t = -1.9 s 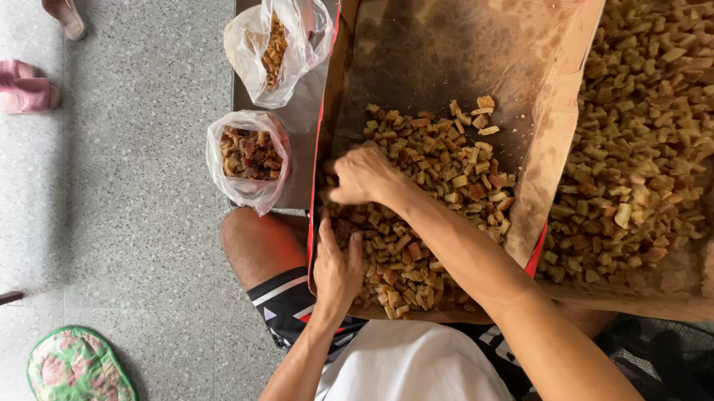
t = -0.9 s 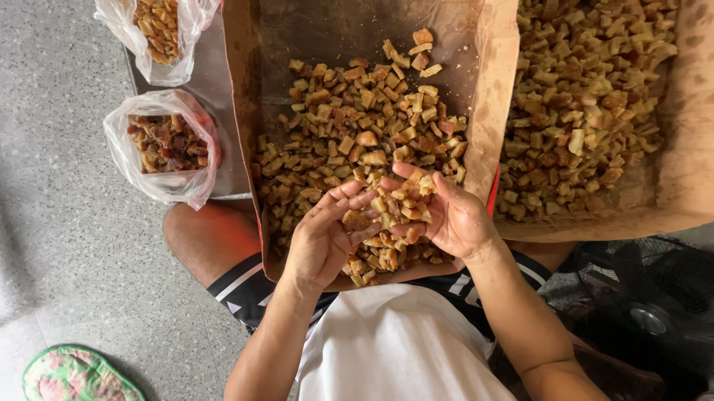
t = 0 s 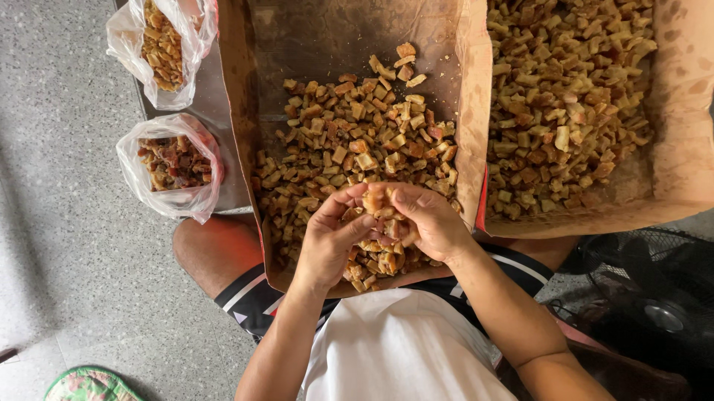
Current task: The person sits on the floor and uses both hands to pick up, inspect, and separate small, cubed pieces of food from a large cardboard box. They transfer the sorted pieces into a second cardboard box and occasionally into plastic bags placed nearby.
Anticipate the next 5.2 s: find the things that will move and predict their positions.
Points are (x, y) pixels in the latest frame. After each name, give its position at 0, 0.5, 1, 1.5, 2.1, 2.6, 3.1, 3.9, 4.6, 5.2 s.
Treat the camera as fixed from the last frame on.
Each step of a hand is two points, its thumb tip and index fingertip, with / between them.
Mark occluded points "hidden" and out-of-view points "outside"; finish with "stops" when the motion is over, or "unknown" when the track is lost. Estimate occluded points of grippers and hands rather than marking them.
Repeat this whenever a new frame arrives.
handful of golden food cubes: (380, 212) (379, 216) (375, 217) (370, 224) (375, 215) (378, 216) (560, 131) hidden hidden hidden
few golden food cubes: hidden hidden hidden hidden hidden hidden hidden (352, 235) (317, 235) (350, 213)
left hand: (369, 218)/(367, 190) (340, 208)/(358, 190) (348, 209)/(358, 194) (352, 206)/(354, 203) (316, 202)/(337, 183) (334, 229)/(360, 204) (327, 226)/(317, 204) (333, 218)/(355, 213) (306, 216)/(320, 209) (342, 222)/(343, 204)
right hand: (401, 193)/(374, 189) (403, 192)/(373, 183) (397, 200)/(372, 204) (379, 212)/(365, 210) (407, 186)/(374, 183) (395, 191)/(378, 199) (565, 138)/(574, 115) (403, 217)/(392, 211) (341, 188)/(341, 146) (374, 206)/(366, 212)

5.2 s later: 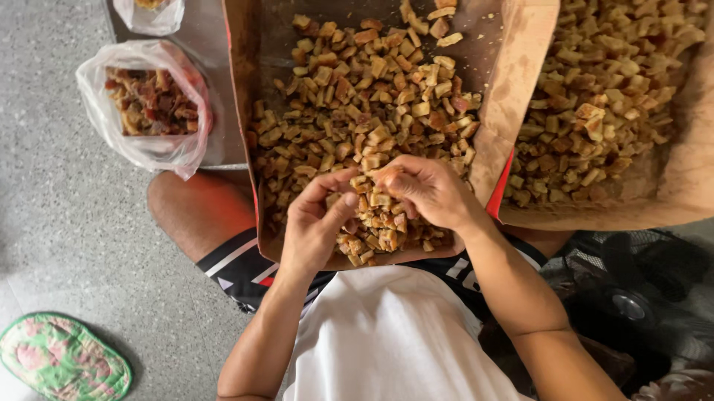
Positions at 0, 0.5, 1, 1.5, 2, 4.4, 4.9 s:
few golden food cubes: (363, 185) (376, 193) (379, 203) (379, 196) (384, 198) hidden hidden
left hand: (354, 195)/(354, 173) (367, 201)/(366, 190) (384, 219)/(374, 191) (370, 205)/(374, 190) (333, 186)/(360, 178) (382, 188)/(349, 107) (350, 138)/(325, 108)
right hand: (392, 180)/(378, 184) (409, 186)/(391, 184) (392, 211)/(384, 190) (391, 208)/(387, 189) (413, 197)/(386, 167) outside (376, 193)/(393, 104)

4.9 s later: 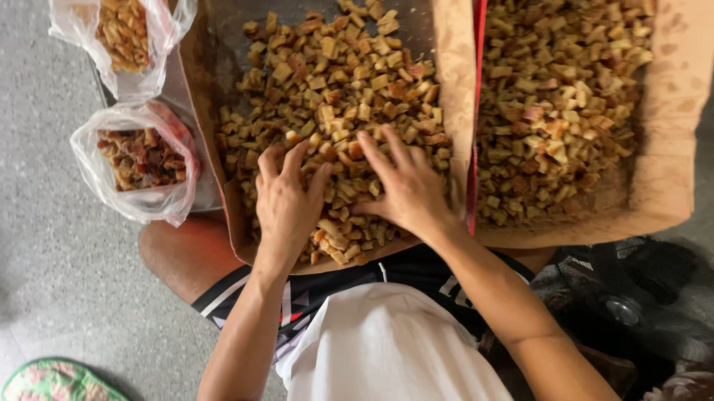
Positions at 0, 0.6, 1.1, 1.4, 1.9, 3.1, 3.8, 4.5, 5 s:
handful of golden food cubes: hidden (354, 178) (349, 200) (359, 199) (365, 199) (354, 223) (338, 223) (392, 194) (561, 145)
left hand: (328, 169)/(303, 144) (291, 164)/(317, 154) (286, 191)/(330, 174) (298, 214)/(326, 172) (292, 218)/(327, 177) (339, 225)/(346, 202) (334, 225)/(343, 211) (361, 222)/(361, 198) (358, 238)/(331, 189)
right hand: (357, 217)/(364, 136) (407, 144)/(368, 145) (394, 172)/(371, 159) (414, 159)/(374, 158) (416, 160)/(378, 156) (363, 233)/(361, 215) (341, 235)/(337, 211) (409, 166)/(390, 171) (565, 123)/(563, 115)

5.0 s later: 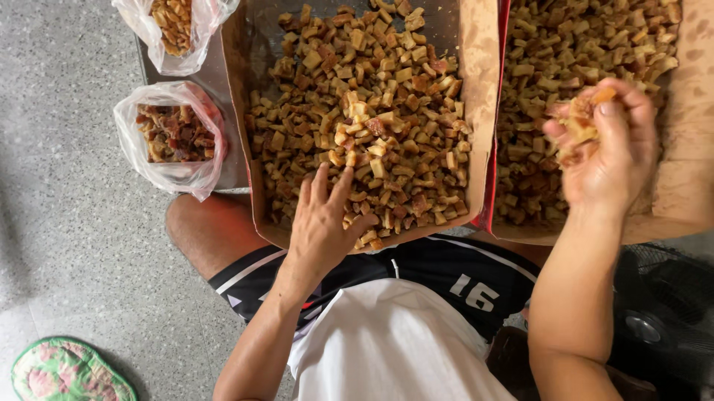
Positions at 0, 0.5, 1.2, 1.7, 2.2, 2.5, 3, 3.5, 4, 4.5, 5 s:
handful of golden food cubes: hidden hidden (375, 162) (377, 176) (376, 190) (385, 182) (386, 200) (374, 198) (371, 191) (365, 190) (365, 197)
left hand: (371, 217)/(346, 166) (360, 165)/(325, 123) (343, 169)/(342, 153) (318, 170)/(339, 162) (323, 176)/(343, 174) (354, 187)/(359, 167) (378, 211)/(375, 175) (381, 206)/(362, 157) (365, 195)/(363, 180) (352, 191)/(358, 183) (330, 182)/(344, 169)
right hand: (585, 100)/(583, 93) (384, 186)/(388, 91) (387, 145)/(378, 135) (421, 145)/(393, 134) (415, 149)/(380, 151) (413, 150)/(382, 180) (401, 166)/(363, 190) (383, 172)/(364, 162) (375, 196)/(368, 177) (366, 205)/(360, 172) (398, 167)/(377, 170)

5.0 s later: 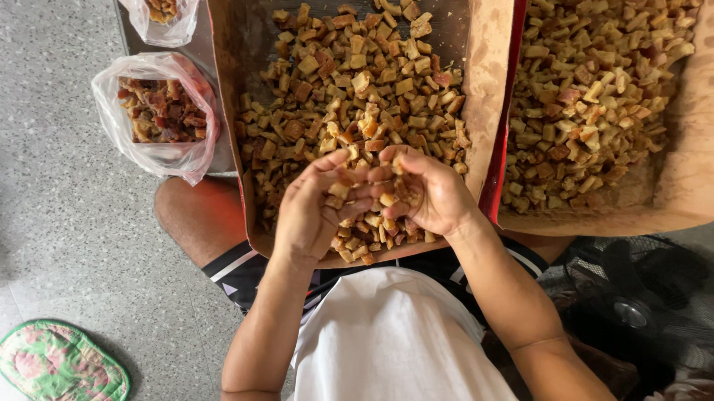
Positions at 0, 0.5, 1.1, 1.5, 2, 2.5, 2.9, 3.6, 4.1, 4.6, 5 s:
handful of golden food cubes: (368, 189) (376, 191) (502, 158) (537, 142) (397, 184) (394, 187) (580, 126) hidden hidden hidden hidden
handful of golden food cubes: hidden hidden hidden hidden hidden hidden hidden hidden (358, 154) (355, 158) (378, 179)
left hand: (330, 173)/(347, 159) (316, 170)/(348, 157) (305, 178)/(327, 163) (357, 205)/(362, 187) (388, 193)/(381, 159) (370, 180)/(372, 171) (341, 200)/(328, 167) (349, 178)/(328, 136) (355, 147)/(339, 118) (306, 147)/(325, 134) (315, 169)/(334, 152)
right hand: (404, 159)/(382, 161) (422, 158)/(393, 155) (532, 127)/(514, 141) (573, 114)/(554, 123) (414, 160)/(374, 152) (414, 160)/(372, 156) (575, 115)/(571, 98) (568, 118)/(605, 84) (386, 160)/(382, 104) (384, 132)/(375, 123) (426, 142)/(390, 136)

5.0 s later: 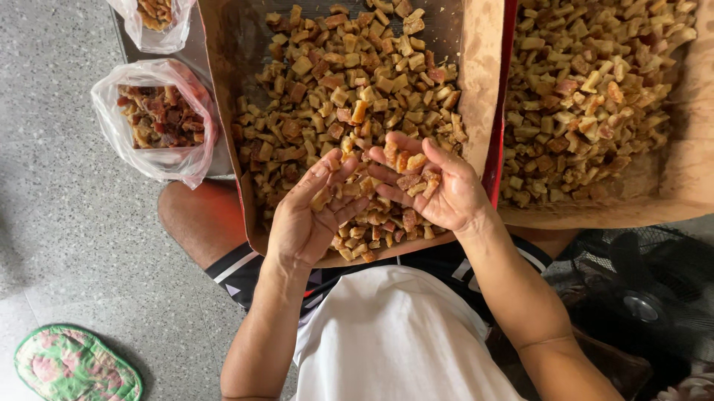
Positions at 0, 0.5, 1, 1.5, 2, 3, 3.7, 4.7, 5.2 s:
handful of golden food cubes: (382, 178) (386, 185) (378, 182) (375, 187) (445, 179) hidden hidden hidden hidden
handful of golden food cubes: hidden hidden hidden hidden hidden (346, 167) (373, 184) (385, 188) (397, 195)
left hand: (318, 169)/(337, 152) (326, 169)/(347, 157) (322, 170)/(348, 156) (323, 182)/(342, 163) (369, 199)/(362, 175) (326, 165)/(331, 147) (316, 167)/(350, 156) (321, 170)/(362, 165) (369, 193)/(366, 186)
right hand: (430, 140)/(393, 134) (436, 142)/(391, 148) (425, 149)/(392, 136) (419, 156)/(390, 152) (451, 155)/(445, 150) (355, 185)/(359, 134) (429, 136)/(393, 131) (427, 145)/(386, 145) (415, 166)/(377, 158)

